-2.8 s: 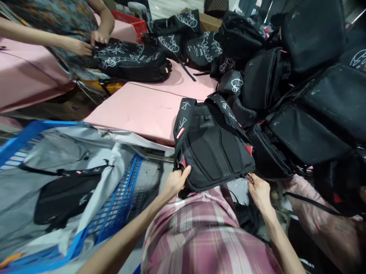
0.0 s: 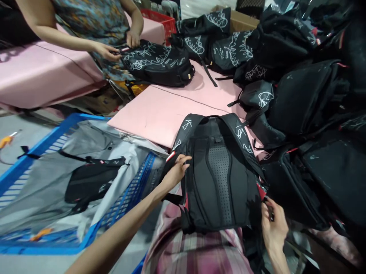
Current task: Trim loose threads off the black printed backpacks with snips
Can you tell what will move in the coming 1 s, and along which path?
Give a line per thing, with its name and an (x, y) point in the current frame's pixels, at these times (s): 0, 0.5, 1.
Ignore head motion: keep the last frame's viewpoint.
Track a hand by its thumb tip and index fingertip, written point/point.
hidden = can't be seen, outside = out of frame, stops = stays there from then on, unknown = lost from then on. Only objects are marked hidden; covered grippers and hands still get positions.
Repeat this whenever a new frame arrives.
small thread snips: (269, 211) (201, 173) hidden
left hand: (188, 165)/(192, 158) (187, 169)/(189, 171) (186, 167)/(187, 171)
right hand: (262, 206)/(264, 200) (204, 173)/(205, 170) (197, 169)/(196, 171)

